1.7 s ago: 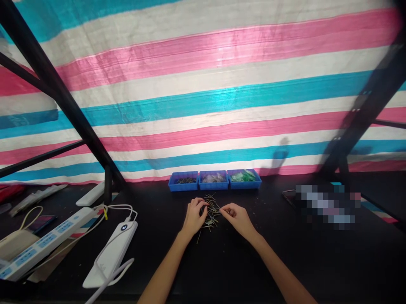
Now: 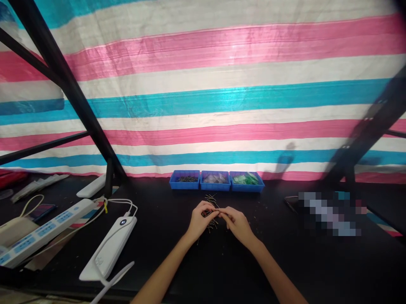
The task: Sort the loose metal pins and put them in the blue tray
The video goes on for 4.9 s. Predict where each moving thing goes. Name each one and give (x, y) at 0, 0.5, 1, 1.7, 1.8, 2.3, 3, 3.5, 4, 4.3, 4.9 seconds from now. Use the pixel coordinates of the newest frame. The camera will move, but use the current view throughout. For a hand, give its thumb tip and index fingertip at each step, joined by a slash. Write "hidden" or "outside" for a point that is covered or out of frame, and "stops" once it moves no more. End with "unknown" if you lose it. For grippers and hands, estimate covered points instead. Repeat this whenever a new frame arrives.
thin metal pin: (218, 211) (219, 211) (217, 213) (219, 213) (219, 213) (218, 213) (217, 212) (193, 176) hidden hidden hidden
left hand: (218, 212)/(217, 213) (218, 213)/(219, 211) (221, 221)/(221, 218) (218, 217)/(218, 216) (220, 219)/(219, 218) (218, 212)/(216, 213) (216, 216)/(216, 214) (193, 177)/(194, 172) (201, 202)/(202, 196) (197, 200)/(199, 195) (200, 202)/(203, 198)
right hand: (223, 214)/(216, 212) (222, 213)/(222, 214) (220, 215)/(219, 216) (222, 211)/(221, 213) (222, 212)/(220, 213) (220, 216)/(218, 218) (222, 211)/(221, 214) (224, 212)/(222, 215) (215, 235)/(214, 214) (209, 239)/(198, 236) (210, 229)/(208, 229)

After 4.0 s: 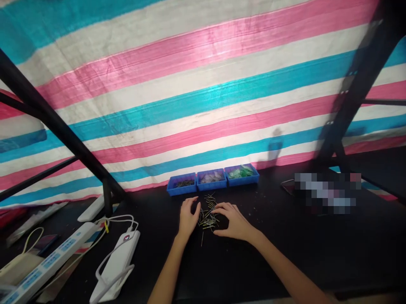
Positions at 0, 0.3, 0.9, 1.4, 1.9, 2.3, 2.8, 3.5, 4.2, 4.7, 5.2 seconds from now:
thin metal pin: hidden hidden hidden hidden hidden (212, 215) (212, 210) (213, 211) (214, 212) (213, 211) (180, 176)
left hand: (199, 204)/(199, 198) (194, 202)/(196, 198) (197, 204)/(200, 200) (198, 204)/(200, 201) (200, 206)/(202, 202) (205, 208)/(208, 209) (210, 212)/(211, 211) (212, 213)/(212, 213) (212, 213)/(212, 214) (211, 214)/(211, 212) (183, 175)/(180, 173)
right hand: (217, 234)/(212, 214) (210, 239)/(200, 238) (212, 229)/(210, 229) (211, 234)/(204, 232) (209, 237)/(210, 238) (216, 216)/(216, 218) (216, 212)/(216, 213) (217, 212)/(216, 213) (218, 213)/(218, 213) (217, 212)/(217, 213) (222, 212)/(220, 211)

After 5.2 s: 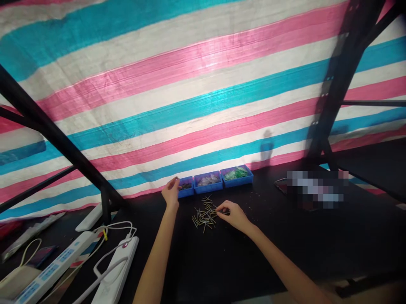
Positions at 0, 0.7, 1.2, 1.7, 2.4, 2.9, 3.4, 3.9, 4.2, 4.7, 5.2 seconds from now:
left hand: (180, 179)/(177, 177) (201, 205)/(202, 199) (207, 207)/(211, 203) (204, 206)/(207, 203) (211, 209)/(214, 206) (214, 210)/(216, 210) (217, 214)/(217, 212) (211, 210)/(211, 211) (217, 212)/(216, 212) (216, 211)/(216, 211) (213, 213)/(213, 213)
right hand: (219, 212)/(217, 212) (221, 212)/(219, 212) (221, 212)/(221, 212) (224, 209)/(218, 202) (225, 203)/(219, 203) (218, 209)/(214, 208) (217, 208)/(215, 208) (214, 214)/(213, 216) (214, 217)/(216, 222) (215, 213)/(215, 214) (216, 211)/(215, 212)

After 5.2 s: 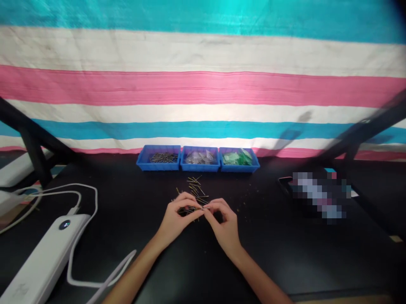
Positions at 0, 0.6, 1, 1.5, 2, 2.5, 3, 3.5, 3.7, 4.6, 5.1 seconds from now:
thin metal pin: hidden hidden hidden hidden hidden (200, 210) (203, 203) (207, 203) (204, 204) (174, 176) hidden
left hand: (202, 212)/(202, 211) (179, 168)/(181, 156) (190, 195)/(193, 188) (200, 200)/(202, 192) (196, 202)/(200, 193) (192, 199)/(197, 192) (198, 207)/(200, 204) (208, 211)/(206, 208) (207, 209)/(207, 207) (173, 180)/(175, 175) (167, 170)/(158, 152)
right hand: (207, 210)/(205, 211) (206, 210)/(205, 200) (199, 216)/(199, 200) (202, 211)/(201, 204) (205, 214)/(201, 211) (204, 215)/(199, 209) (208, 205)/(207, 204) (209, 204)/(207, 202) (208, 205)/(206, 203) (202, 209)/(199, 207) (202, 216)/(200, 209)

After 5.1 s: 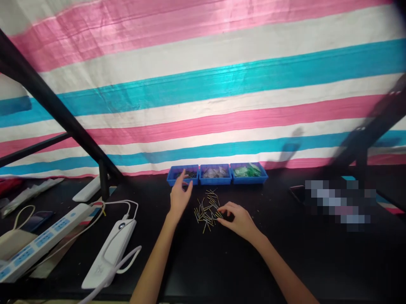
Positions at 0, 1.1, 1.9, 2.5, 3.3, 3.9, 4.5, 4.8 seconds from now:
thin metal pin: hidden (219, 214) (223, 209) (223, 212) (220, 213) (219, 213) (205, 196) (189, 176)
left hand: (191, 182)/(184, 169) (210, 205)/(213, 200) (221, 213)/(221, 207) (222, 213)/(223, 210) (221, 212)/(221, 210) (222, 216)/(221, 215) (205, 198)/(204, 196) (188, 179)/(186, 174)
right hand: (221, 219)/(218, 213) (223, 217)/(220, 213) (227, 210)/(227, 211) (224, 215)/(221, 216) (221, 215)/(221, 219) (221, 214)/(219, 215) (221, 217)/(219, 214) (222, 219)/(221, 215)

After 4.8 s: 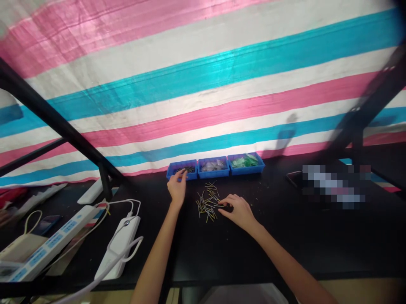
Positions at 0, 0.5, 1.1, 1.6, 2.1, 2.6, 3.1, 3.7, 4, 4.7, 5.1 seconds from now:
thin metal pin: hidden hidden hidden (216, 209) (216, 208) (218, 201) (221, 203) (219, 202) (219, 201) (218, 203) (205, 193)
left hand: (186, 173)/(184, 169) (196, 189)/(195, 180) (201, 193)/(202, 187) (208, 198)/(209, 193) (208, 199)/(211, 195) (212, 201)/(215, 199) (217, 206)/(220, 204) (222, 207)/(221, 207) (220, 204)/(219, 201) (219, 203)/(219, 201) (204, 195)/(205, 193)
right hand: (221, 209)/(220, 205) (225, 205)/(223, 198) (222, 207)/(217, 208) (220, 210)/(216, 210) (221, 208)/(218, 209) (223, 202)/(221, 200) (229, 196)/(223, 193) (222, 203)/(219, 202) (222, 203)/(220, 201) (220, 206)/(221, 208) (221, 203)/(220, 204)

